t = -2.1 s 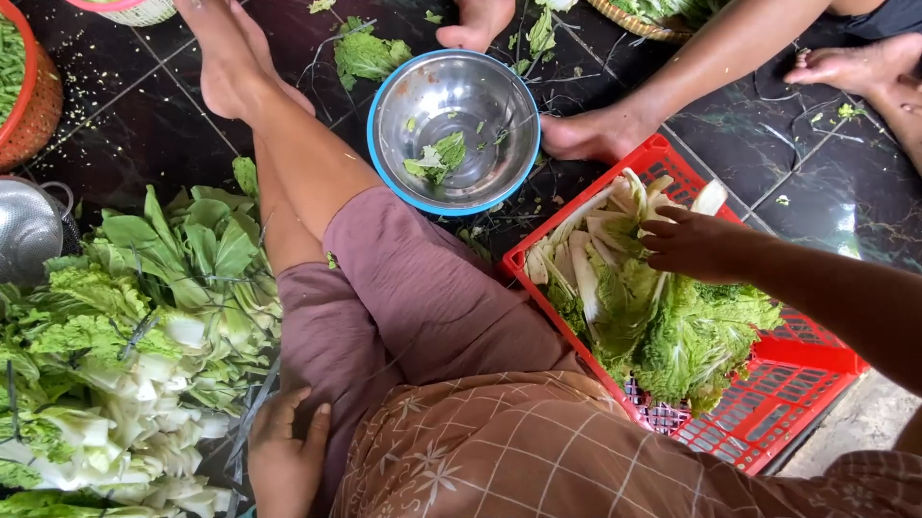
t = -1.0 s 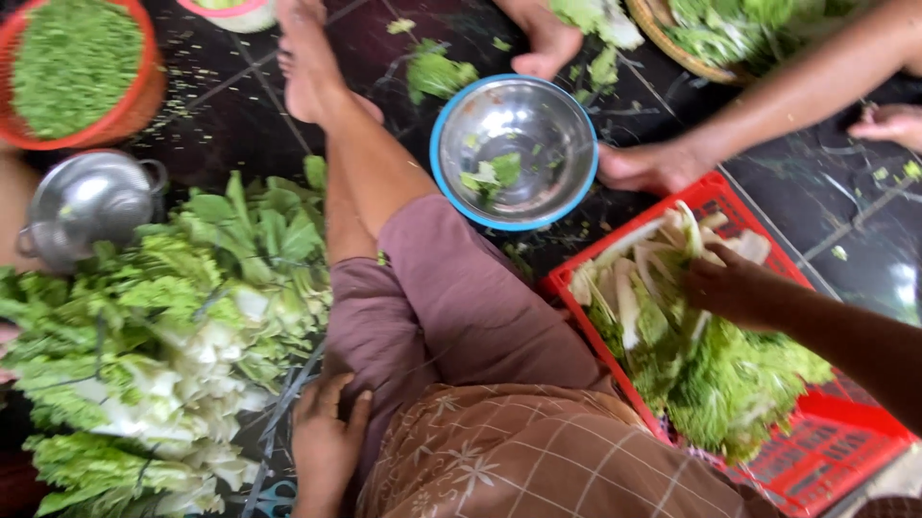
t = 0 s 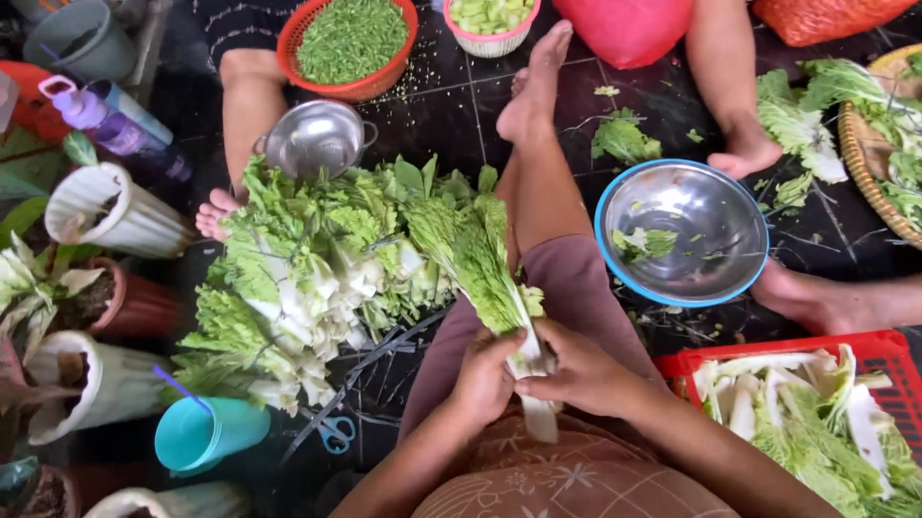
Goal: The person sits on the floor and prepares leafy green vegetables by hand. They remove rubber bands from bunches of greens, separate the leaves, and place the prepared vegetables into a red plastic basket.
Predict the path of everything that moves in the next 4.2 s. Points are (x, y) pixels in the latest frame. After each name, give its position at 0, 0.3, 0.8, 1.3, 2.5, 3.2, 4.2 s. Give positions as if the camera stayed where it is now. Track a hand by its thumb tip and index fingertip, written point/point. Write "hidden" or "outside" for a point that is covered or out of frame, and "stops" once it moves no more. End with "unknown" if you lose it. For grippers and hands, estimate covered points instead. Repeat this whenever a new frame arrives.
broad bunch of napa cabbage leaves: (493, 291) (437, 276) (460, 281) (525, 269) (523, 328) (529, 322) (534, 316)
thin gray tie strip: hidden hidden hidden hidden (503, 366) (549, 341) (541, 343)
left hand: (530, 328)/(513, 334) (472, 285)/(482, 278) (518, 309)/(509, 302) (537, 327)/(522, 294) (495, 370)/(494, 362) (544, 338)/(541, 330) (539, 339)/(540, 345)
right hand: (513, 388)/(520, 339) (564, 367)/(567, 304) (540, 367)/(529, 323) (548, 336)/(542, 329) (546, 377)/(555, 360) (581, 345)/(578, 343) (549, 360)/(544, 355)

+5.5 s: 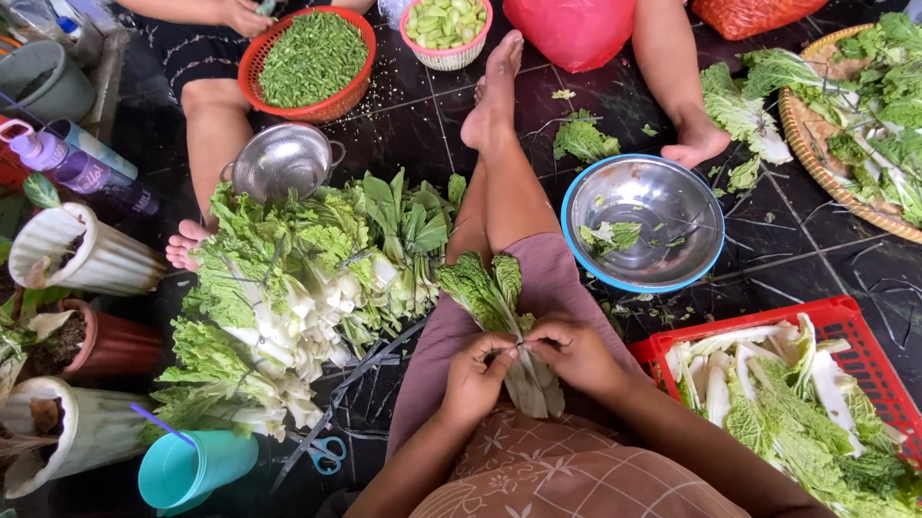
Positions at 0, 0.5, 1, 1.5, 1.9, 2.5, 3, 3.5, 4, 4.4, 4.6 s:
broad bunch of napa cabbage leaves: (509, 325) (513, 319) (508, 323) (504, 324) (506, 325) (507, 323) (505, 323) (502, 321) (510, 321) (495, 303) (379, 281)
left hand: (517, 352)/(518, 351) (504, 343)/(508, 348) (516, 346)/(509, 340) (512, 347)/(513, 350) (503, 339)/(506, 345) (497, 357)/(489, 324) (505, 355)/(494, 323) (491, 346)/(483, 320) (522, 344)/(495, 331) (506, 342)/(471, 311) (404, 327)/(354, 304)
right hand: (526, 348)/(523, 343) (550, 320)/(546, 318) (531, 340)/(529, 333) (511, 351)/(509, 335) (518, 353)/(519, 351) (516, 355)/(516, 346) (515, 355)/(514, 350) (523, 357)/(521, 363) (546, 350)/(530, 338) (560, 330)/(553, 319) (557, 330)/(551, 318)

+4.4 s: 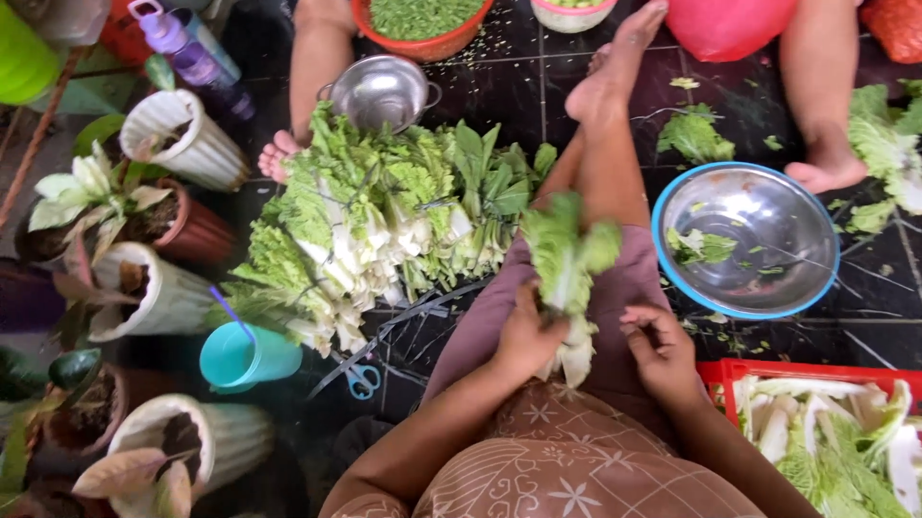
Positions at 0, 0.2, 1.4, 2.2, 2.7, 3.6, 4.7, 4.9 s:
broad bunch of napa cabbage leaves: (568, 282) (463, 229) hidden hidden hidden hidden (278, 244) (278, 244)
small bunch of ragged cabbage leaves: hidden hidden hidden (839, 467) (814, 476) (786, 486) (698, 288) (598, 296)
thin gray tie strip: hidden hidden (906, 272) (580, 334) (555, 328) (512, 318) hidden hidden
left hand: (571, 323)/(540, 283) (477, 281)/(433, 247) unknown
right hand: (627, 327)/(624, 313) (625, 325)/(622, 312) (860, 298)/(872, 276) (631, 361)/(621, 347) (779, 416)/(853, 408) (776, 416)/(788, 422) (646, 322)/(639, 304) (578, 349)/(563, 347)

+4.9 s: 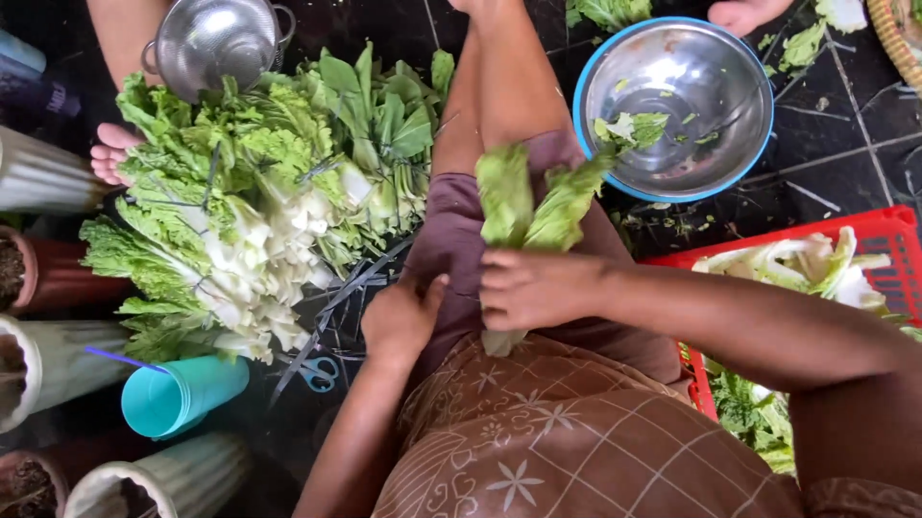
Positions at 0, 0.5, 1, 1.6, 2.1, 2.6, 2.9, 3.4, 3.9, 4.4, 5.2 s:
small bunch of ragged cabbage leaves: (526, 237) (507, 251) (503, 259) (509, 251) (509, 251) (506, 252) (502, 251) (504, 245) (505, 244) (507, 253) (506, 241)
thin gray tie strip: hidden (427, 258) (431, 249) (451, 242) (469, 252) (491, 264) (502, 255) (496, 261) (512, 262) (500, 269) (509, 259)
left hand: (448, 283)/(423, 297) (456, 274)/(450, 273) (457, 270)/(456, 272) (463, 261)/(459, 262) (459, 254)/(452, 252) (518, 264)/(514, 264) (513, 253)/(513, 264) (493, 248)/(502, 257) (508, 267)/(511, 266) (494, 263)/(501, 264) (484, 257)/(487, 261)
right hand: (516, 302)/(500, 306) (545, 299)/(483, 302) (494, 233)/(490, 214) (558, 298)/(549, 286) (563, 261)/(573, 253) (501, 252)/(505, 255) (503, 247)/(494, 231) (509, 271)/(512, 275) (517, 266)/(520, 262) (515, 272)/(508, 268) (540, 258)/(541, 256)

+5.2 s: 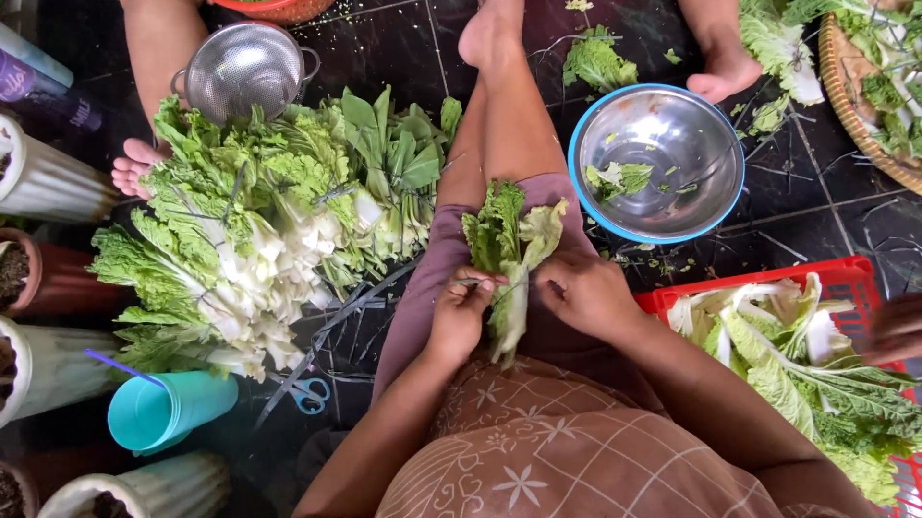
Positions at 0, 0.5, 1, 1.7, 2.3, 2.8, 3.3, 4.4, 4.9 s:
small bunch of ragged cabbage leaves: (511, 266) (512, 267) (511, 267) (507, 264) (507, 265) (508, 265) (510, 268) (387, 265) (163, 273)
left hand: (491, 281)/(493, 284) (505, 285)/(502, 294) (516, 293)/(507, 295) (496, 282)/(502, 291) (505, 303)/(478, 260) (498, 296)/(493, 271) (504, 300)/(506, 300) (432, 318)/(385, 275) (220, 291)/(176, 292)
right hand: (543, 283)/(544, 281) (554, 286)/(554, 286) (506, 273)/(511, 273) (507, 294)/(507, 290) (514, 297)/(515, 290) (516, 299)/(516, 293) (518, 295)/(514, 297) (570, 262)/(563, 258) (556, 271)/(548, 262)

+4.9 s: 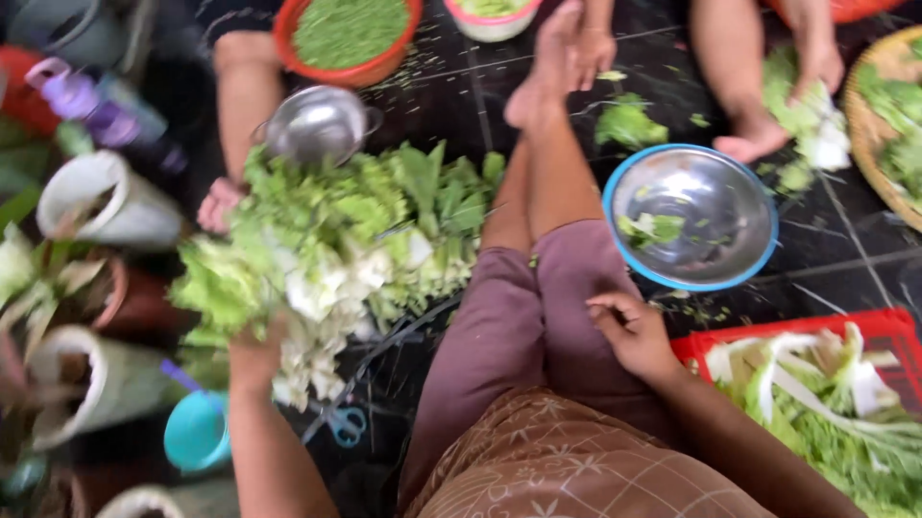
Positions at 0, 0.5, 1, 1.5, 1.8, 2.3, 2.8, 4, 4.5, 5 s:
small bunch of ragged cabbage leaves: (238, 295) (238, 302) (259, 274) (259, 274) (259, 274) hidden hidden hidden hidden hidden
steel bowl with leaf scraps: (690, 217) (690, 217) (690, 217) (690, 217) (690, 217) (704, 215) (844, 134) (860, 57) hidden hidden
blue plastic basin: (689, 220) (689, 220) (689, 220) (689, 220) (689, 220) (708, 219) (819, 150) (880, 42) stops
left hand: (284, 314)/(244, 314) (309, 324)/(271, 313) (355, 316)/(332, 311) (475, 313)/(479, 305) (509, 323)/(511, 312) (533, 325)/(533, 318) (528, 321)/(529, 315) unknown
right hand: (595, 308)/(588, 300) (583, 336)/(576, 328) (590, 351)/(594, 347) (550, 375)/(563, 374) (577, 358)/(576, 350) (675, 288)/(689, 243) (856, 227)/(898, 180) (860, 302)/(885, 301) (676, 253)/(688, 248) (698, 183)/(733, 166)

